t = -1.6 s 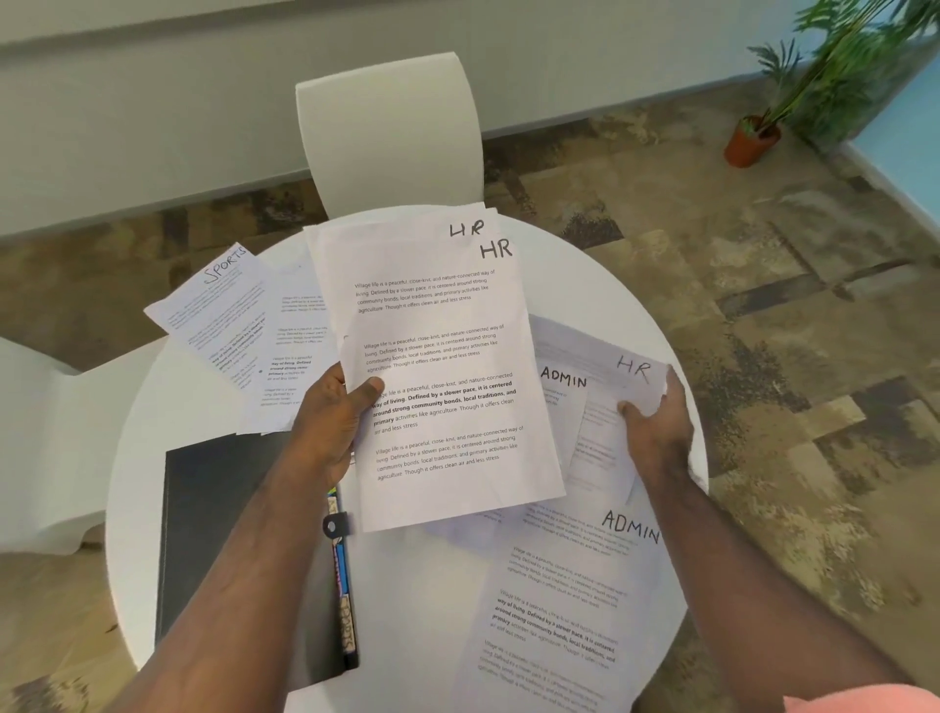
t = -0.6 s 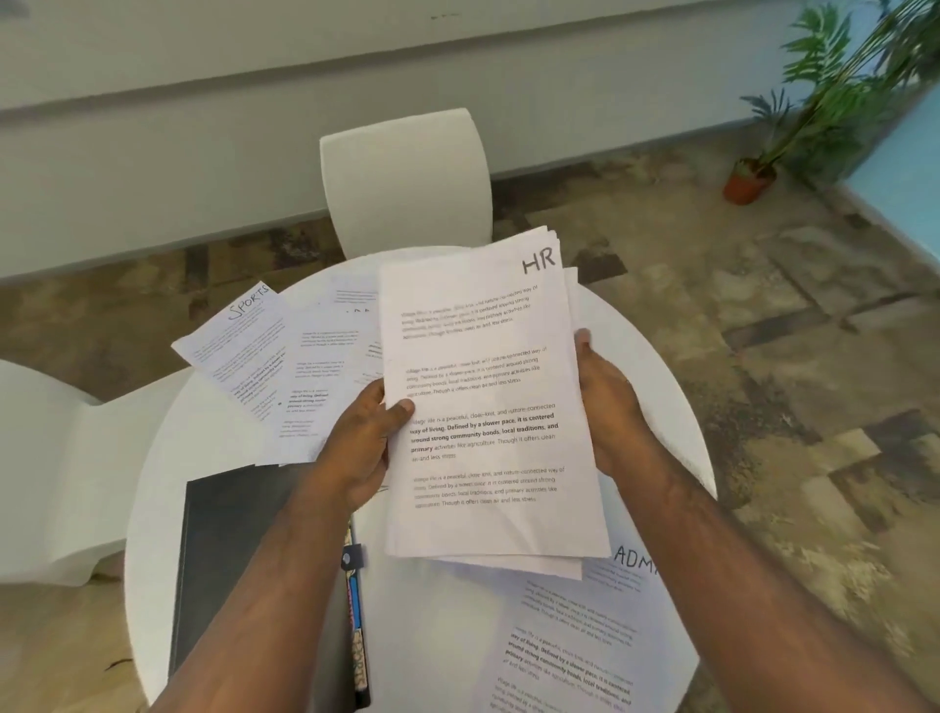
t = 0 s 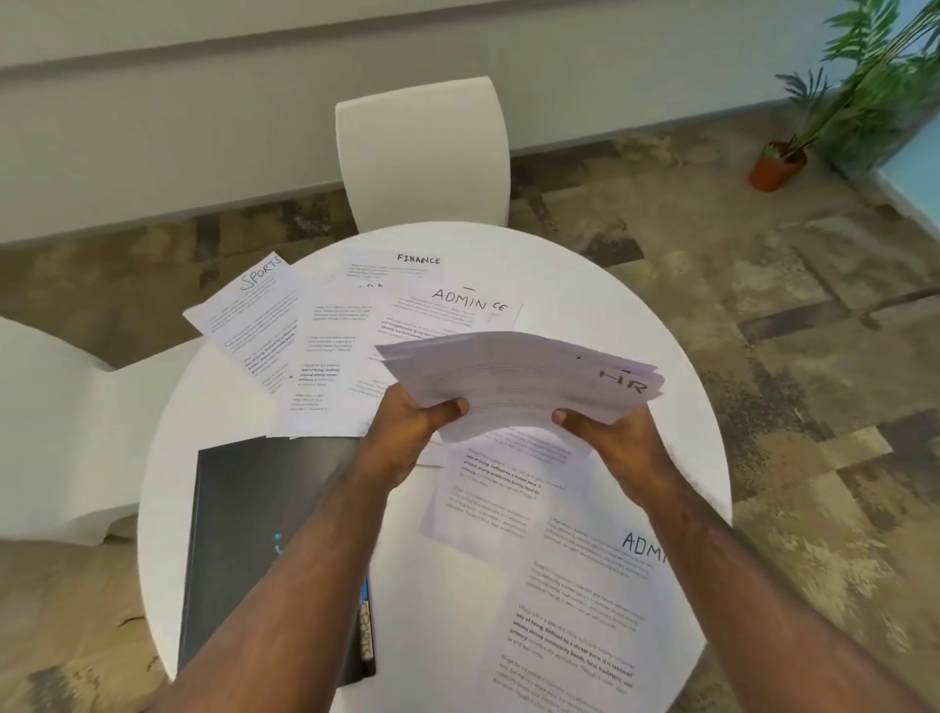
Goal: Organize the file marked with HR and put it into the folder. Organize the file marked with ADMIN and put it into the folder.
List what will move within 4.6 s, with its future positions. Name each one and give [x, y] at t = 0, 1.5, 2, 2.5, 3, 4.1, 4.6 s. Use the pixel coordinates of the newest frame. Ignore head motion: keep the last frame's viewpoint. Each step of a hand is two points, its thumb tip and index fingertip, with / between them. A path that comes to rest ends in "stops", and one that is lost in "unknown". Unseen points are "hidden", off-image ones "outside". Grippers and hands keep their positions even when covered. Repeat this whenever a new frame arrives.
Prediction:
stack of HR papers: [517, 382] [498, 479] [390, 531] [307, 547] [301, 560] [303, 608] hidden
black expanding folder: [267, 547] [267, 547] [210, 571] [200, 566] [209, 563] [236, 557] [263, 553]
left hand: [469, 411]/[459, 369] [354, 530]/[306, 499] [262, 543]/[259, 486] [258, 538]/[258, 496] [267, 535]/[269, 497] [297, 515]/[295, 505] [404, 528]/[418, 475]
right hand: [557, 413]/[576, 381] [527, 461]/[528, 448] [419, 490]/[417, 477] [312, 516]/[319, 491] [290, 524]/[302, 501] [285, 520]/[300, 513] [600, 524]/[636, 476]

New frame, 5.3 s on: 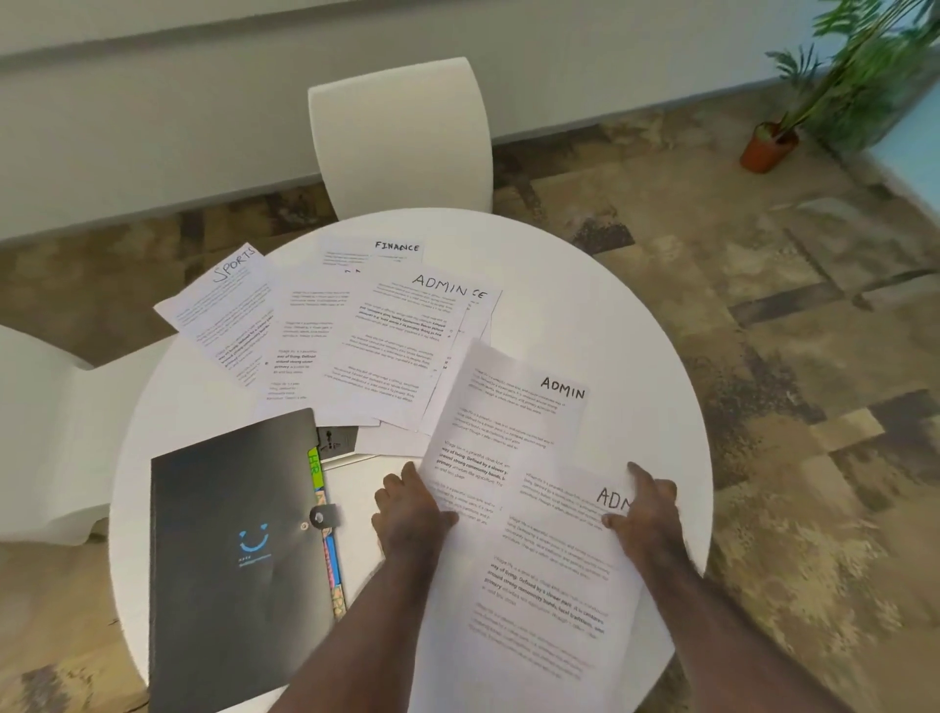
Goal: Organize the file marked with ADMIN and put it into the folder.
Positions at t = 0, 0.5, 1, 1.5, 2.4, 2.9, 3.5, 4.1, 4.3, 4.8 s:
ADMIN papers: [546, 581] [532, 504] [456, 458] [414, 395] [366, 358] [151, 173] [325, 265] [363, 324] [387, 335] [397, 341]
ADMIN paper sheet: [499, 434] [469, 442] hidden hidden hidden hidden hidden hidden hidden hidden
ADMIN paper sheet: [397, 344] [397, 344] [397, 344] [397, 344] [387, 342] [401, 354] [425, 322] [502, 411] [525, 415] [518, 417]
SPORTS paper sheet: [305, 338] [305, 338] [305, 338] [305, 338] [305, 338] [305, 338] [305, 338] [305, 338] [320, 345] [330, 351]
left hand: [450, 512]/[411, 476] [412, 500]/[429, 488] [435, 491]/[439, 471] [416, 439]/[422, 417] [389, 401]/[393, 400] [409, 432]/[407, 388] [398, 358]/[412, 328] [516, 463]/[516, 436] [400, 390]/[388, 366] [397, 403]/[396, 377]
right hand: [609, 519]/[636, 469] [599, 420]/[609, 400] [541, 398]/[587, 384] [502, 426]/[497, 430] [521, 435]/[526, 421] [568, 410]/[578, 400] [567, 417]/[572, 402] [537, 450]/[531, 430] [553, 448]/[557, 428] [555, 454]/[552, 432]

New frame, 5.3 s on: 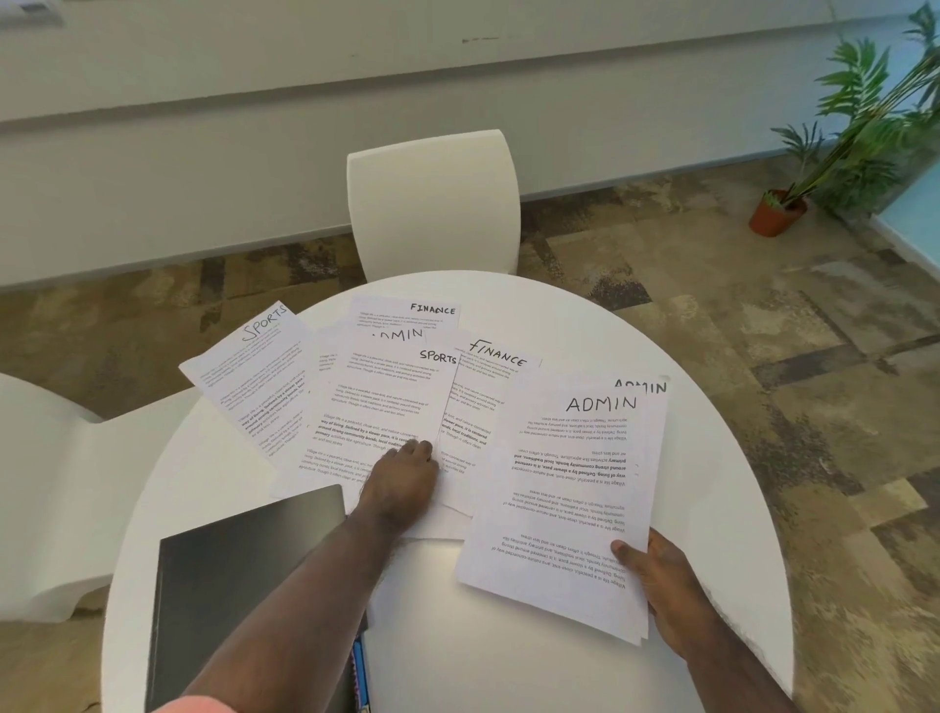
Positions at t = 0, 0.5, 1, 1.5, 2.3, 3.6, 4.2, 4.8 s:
black expanding folder: [242, 606] [242, 606] [242, 606] [242, 606] [242, 606] [242, 606] [242, 606] [211, 651]
ADMIN papers: [566, 500] [571, 489] [566, 522] [654, 548] [596, 529] [619, 544] [559, 597] [504, 612]
SPORTS paper sheet: [370, 426] [419, 437] [408, 469] stops
left hand: [421, 480]/[422, 475] [507, 461]/[501, 465] [646, 645]/[633, 619] [560, 537]/[533, 513] [544, 536]/[528, 495] [313, 654]/[282, 622] [352, 660]/[303, 623] [282, 645]/[285, 628]
right hand: [613, 546]/[608, 522] [620, 536]/[610, 507] [617, 546]/[605, 539] [742, 601]/[720, 570] [613, 541]/[642, 516] [660, 547]/[657, 521] [604, 599]/[597, 563] [549, 602]/[541, 571]

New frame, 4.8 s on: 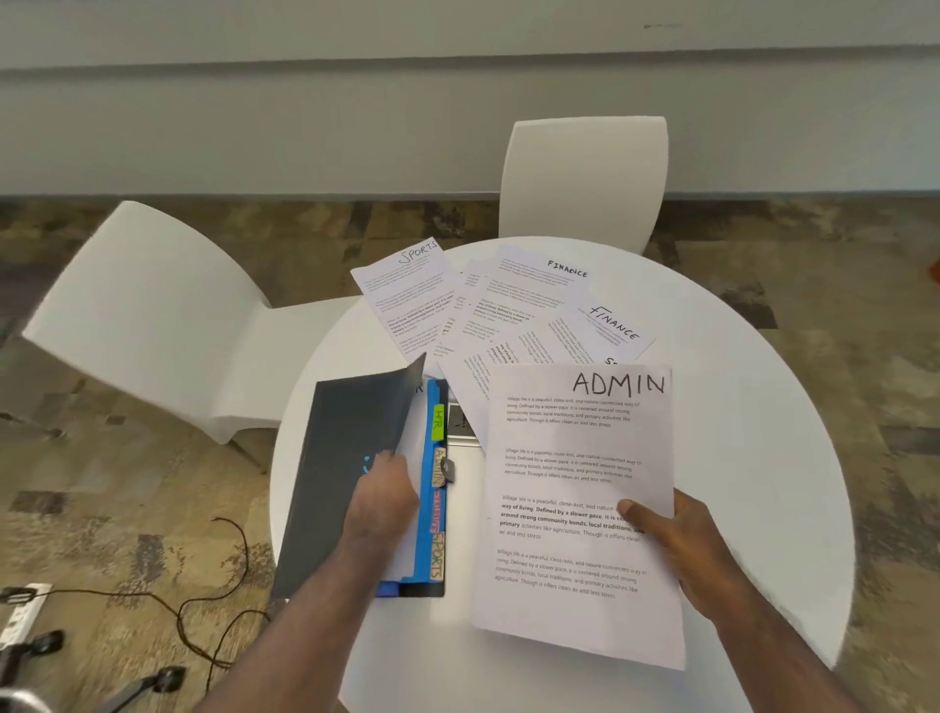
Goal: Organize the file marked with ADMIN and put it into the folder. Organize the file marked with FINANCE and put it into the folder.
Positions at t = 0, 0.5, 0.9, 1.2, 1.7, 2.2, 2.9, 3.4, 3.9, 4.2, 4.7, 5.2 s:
black expanding folder: [341, 478] [338, 469] [343, 463] [345, 456] [342, 455] [358, 449] [393, 456] stops
ADMIN papers: [580, 503] [547, 493] [526, 472] [471, 449] [445, 464] [424, 436] hidden hidden hidden hidden hidden hidden
SPORTS paper sheet: [514, 356] [514, 356] [514, 356] [514, 356] [514, 356] [514, 356] [544, 361] [552, 363] [574, 386] [564, 400] [564, 398] [588, 402]
FINANCE papers: [581, 432] [581, 432] [581, 432] [581, 432] [581, 432] [581, 432] [570, 427] [580, 424] [616, 447] [627, 460] [662, 503] [699, 534]
left hand: [402, 478]/[403, 470] [429, 486]/[380, 437] [397, 477]/[386, 429] [392, 481]/[386, 425] [391, 470]/[383, 420] [431, 440]/[406, 424] [512, 459]/[511, 420] [523, 439]/[518, 394] [575, 477]/[558, 409] [593, 477]/[579, 426] [584, 433]/[577, 433] [573, 391]/[550, 394]
right hand: [621, 505]/[619, 483] [586, 491]/[582, 473] [566, 465]/[564, 446] [511, 440]/[516, 426] [476, 455]/[480, 441] [392, 468]/[412, 475] [588, 444]/[607, 423] [596, 440]/[607, 430] [638, 480]/[623, 463] [650, 499]/[627, 483] [708, 568]/[687, 552] [724, 606]/[721, 589]

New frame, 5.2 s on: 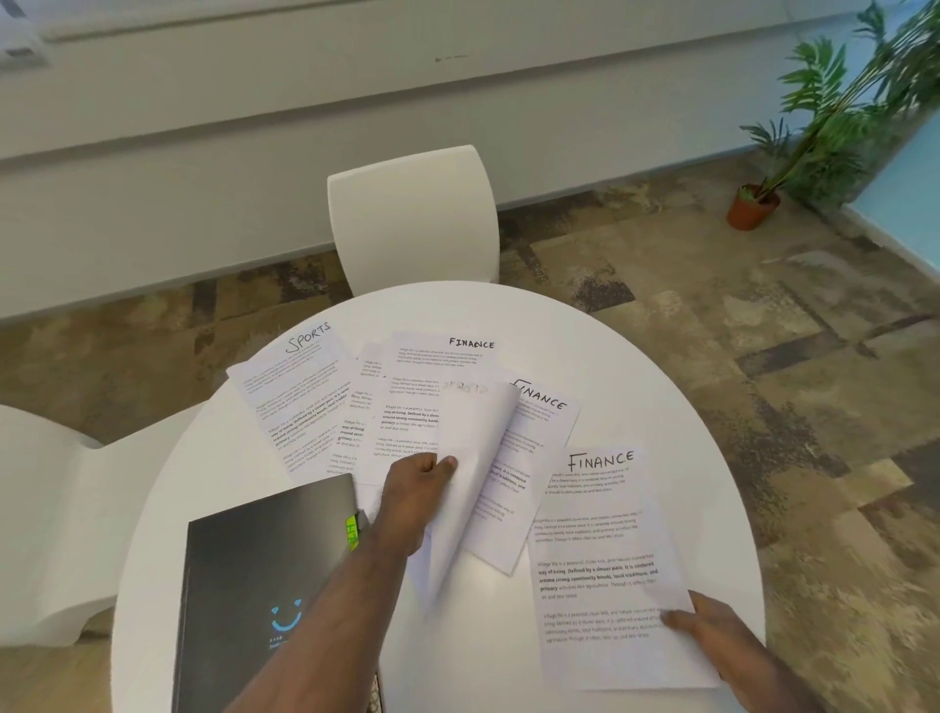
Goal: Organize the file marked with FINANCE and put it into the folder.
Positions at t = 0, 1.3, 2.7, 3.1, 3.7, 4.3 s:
SPORTS paper sheet: [463, 478] [440, 441] [449, 489] [449, 489] [449, 489] [416, 479]
FINANCE papers: [614, 566] [562, 548] [611, 503] [581, 450] [703, 560] [537, 501]
FINANCE paper sheet: [514, 468] [514, 468] [569, 493] [569, 536] [724, 563] [531, 505]
left hand: [450, 462]/[423, 479] [458, 441]/[459, 432] [592, 581]/[579, 578] [633, 631]/[613, 618] [581, 514]/[544, 475] [456, 438]/[465, 430]
right hand: [659, 626]/[652, 607] [617, 591]/[609, 556] [600, 538]/[576, 537] [607, 563]/[598, 547] [753, 588]/[749, 563] [579, 518]/[576, 493]

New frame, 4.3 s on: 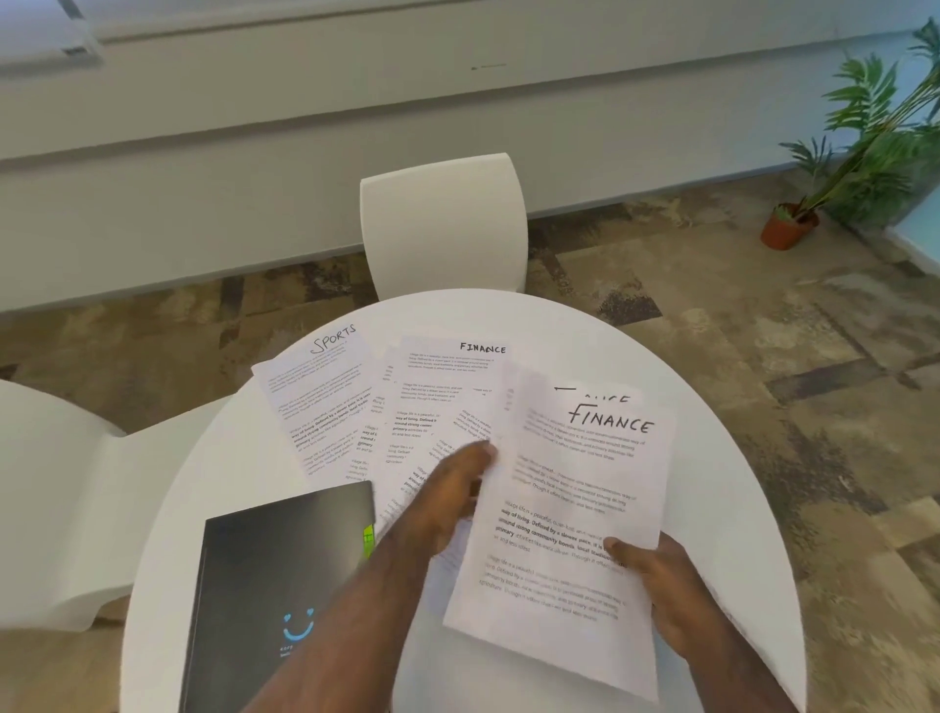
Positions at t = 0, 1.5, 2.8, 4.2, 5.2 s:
SPORTS paper sheet: [438, 492] [466, 532] stops
FINANCE papers: [566, 526] [584, 549] [552, 561] hidden hidden
FINANCE paper sheet: [570, 537] [586, 555] [551, 568] hidden hidden
FINANCE paper sheet: [438, 409] [454, 413] [477, 404] hidden hidden
left hand: [482, 453]/[490, 445] [419, 460]/[398, 444] [408, 468]/[394, 417] unknown
right hand: [607, 546]/[605, 518] [624, 576]/[632, 557] [572, 564]/[579, 541] unknown

